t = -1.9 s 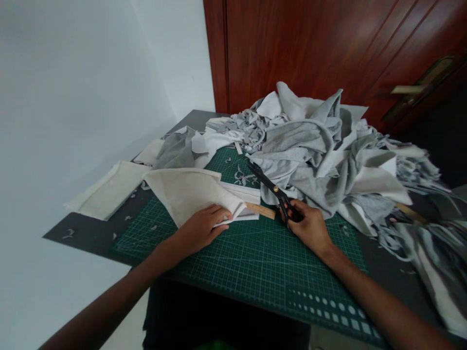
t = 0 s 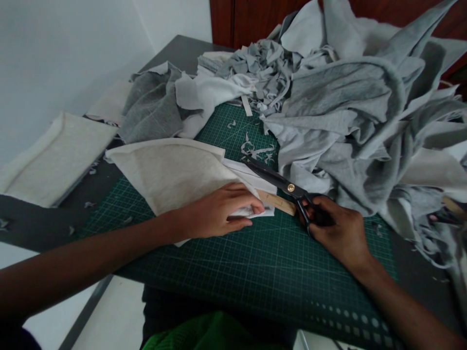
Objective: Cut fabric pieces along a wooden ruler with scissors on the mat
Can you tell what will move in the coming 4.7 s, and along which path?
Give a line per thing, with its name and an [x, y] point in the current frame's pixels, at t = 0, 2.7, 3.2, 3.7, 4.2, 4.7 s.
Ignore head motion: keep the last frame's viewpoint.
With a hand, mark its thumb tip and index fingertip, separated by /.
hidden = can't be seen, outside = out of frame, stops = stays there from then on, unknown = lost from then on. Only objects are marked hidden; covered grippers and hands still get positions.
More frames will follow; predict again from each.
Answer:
white fabric piece: [175, 177] [237, 92] hidden hidden [286, 83] [290, 158]
black scissors: [294, 192] [366, 205] [381, 217] [406, 239] stops
left hand: [249, 219]/[260, 216] [241, 74]/[237, 79] unknown
right hand: [312, 219]/[305, 212] [378, 225]/[361, 213] unknown

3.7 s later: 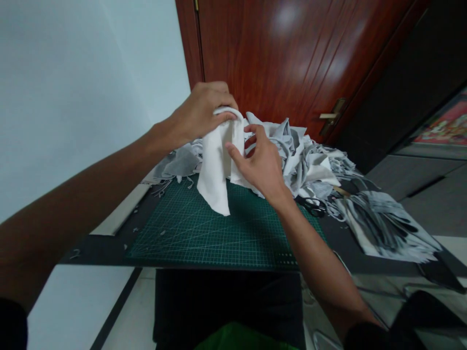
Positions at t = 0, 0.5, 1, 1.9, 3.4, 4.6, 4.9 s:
white fabric piece: [219, 156] [230, 159] [236, 174] [234, 219] [236, 221] [231, 232] [226, 232]
left hand: [237, 117]/[237, 119] [193, 141]/[198, 141] [197, 142]/[195, 145] [193, 231]/[189, 239] [212, 214]/[216, 200] [210, 226]/[217, 228] [217, 214]/[224, 211]
right hand: [228, 145]/[243, 132] [252, 136]/[260, 138] [283, 148]/[291, 150] [280, 240]/[278, 243] [265, 209]/[261, 200] [262, 219]/[257, 220] [247, 216]/[239, 216]

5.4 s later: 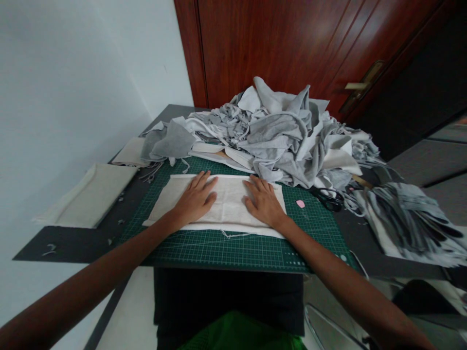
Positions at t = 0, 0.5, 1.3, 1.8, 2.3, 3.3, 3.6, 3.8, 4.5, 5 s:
white fabric piece: [226, 204] [222, 216] [220, 210] [220, 209] [214, 209] [209, 211] [209, 224] [208, 236] [204, 248] [206, 237]
wooden ruler: [220, 154] [220, 154] [220, 154] [220, 154] [219, 155] [232, 110] [249, 187] [253, 213] [221, 214] [220, 208]
left hand: [213, 194]/[216, 180] [210, 196]/[214, 185] [208, 191]/[211, 176] [207, 189]/[213, 178] [211, 194]/[225, 187] [215, 196]/[226, 187] [215, 206]/[225, 194] [212, 213]/[224, 204] [215, 225]/[216, 230] [206, 207]/[211, 209]
right hand: [245, 197]/[243, 183] [250, 206]/[243, 200] [250, 195]/[253, 180] [252, 191]/[247, 185] [216, 163]/[218, 154] [234, 123]/[227, 133] [251, 192]/[239, 185] [265, 221]/[244, 206] [225, 216]/[217, 212] [237, 216]/[230, 211]

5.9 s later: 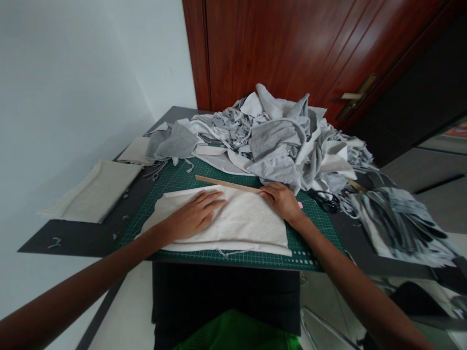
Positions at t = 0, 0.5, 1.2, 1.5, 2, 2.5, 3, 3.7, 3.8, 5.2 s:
white fabric piece: [224, 220] [219, 218] [222, 212] [217, 207] [217, 207] [217, 207] [217, 207] [219, 203] stops
wooden ruler: [241, 187] [248, 181] [248, 183] [244, 184] [236, 181] [226, 179] [225, 178] [225, 175] [226, 174] [230, 169]
left hand: [212, 212]/[226, 204] [208, 202]/[212, 193] [212, 189]/[219, 176] [212, 181]/[215, 184] [199, 176]/[202, 178] [184, 177]/[188, 169] [175, 168]/[184, 163] [198, 187]/[212, 192] [199, 188]/[211, 192] [182, 170]/[182, 166]
right hand: [260, 193]/[257, 192] [273, 190]/[269, 190] [270, 186]/[267, 188] [277, 184]/[274, 188] [276, 184]/[274, 185] [267, 183]/[265, 184] [266, 182]/[265, 184] [264, 178]/[266, 179] [263, 177]/[265, 177] [273, 174]/[270, 177]

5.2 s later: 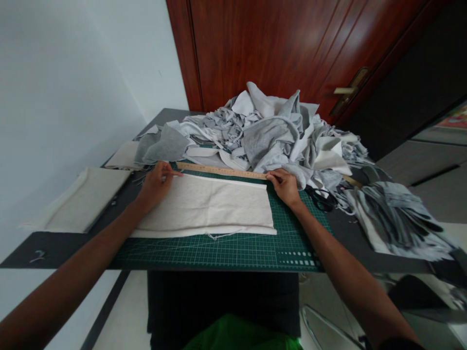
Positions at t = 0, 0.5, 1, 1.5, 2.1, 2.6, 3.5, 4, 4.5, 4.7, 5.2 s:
white fabric piece: [209, 206] [209, 208] [210, 208] [206, 206] [202, 211] [196, 213] [197, 211] [196, 212] [199, 212] [198, 211] [197, 209]
wooden ruler: [223, 171] [223, 183] [221, 183] [215, 181] [214, 179] [210, 181] [210, 182] [213, 175] [213, 176] [215, 175] [213, 179]
left hand: [172, 174]/[172, 170] [162, 163]/[180, 169] [179, 175]/[183, 168] [239, 229]/[245, 229] [234, 237]/[242, 239] [228, 243]/[240, 248] [235, 219]/[250, 210] [231, 212]/[241, 210] [181, 181]/[172, 181] [177, 174]/[171, 178] [168, 176]/[172, 176]
right hand: [266, 174]/[263, 177] [267, 186]/[265, 186] [258, 188]/[258, 189] [258, 182]/[255, 183] [256, 181]/[253, 181] stops

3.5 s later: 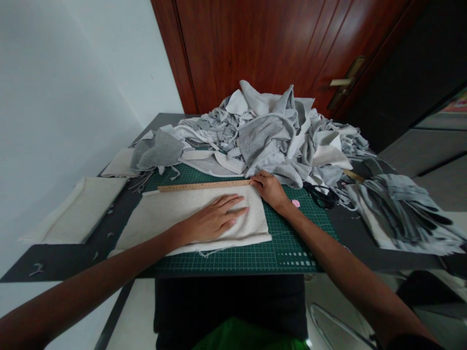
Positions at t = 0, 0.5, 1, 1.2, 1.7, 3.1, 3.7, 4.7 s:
wooden ruler: [207, 185] [209, 178] [209, 178] [211, 177] [209, 181] [221, 181] [222, 181] [218, 183]
pink tailor's chalk: [296, 203] [296, 203] [296, 203] [296, 203] [296, 203] [296, 203] [296, 203] [264, 191]
left hand: [233, 221]/[248, 212] [228, 215]/[239, 212] [175, 186]/[168, 186] [172, 179]/[167, 183] [163, 182]/[168, 181] [212, 183]/[219, 182] stops
right hand: [251, 181]/[246, 182] [251, 181]/[245, 183] [251, 180]/[247, 183] [252, 180]/[247, 182] [252, 181]/[249, 184] [253, 181]/[247, 183] [293, 192]/[286, 194] [263, 191]/[262, 193]

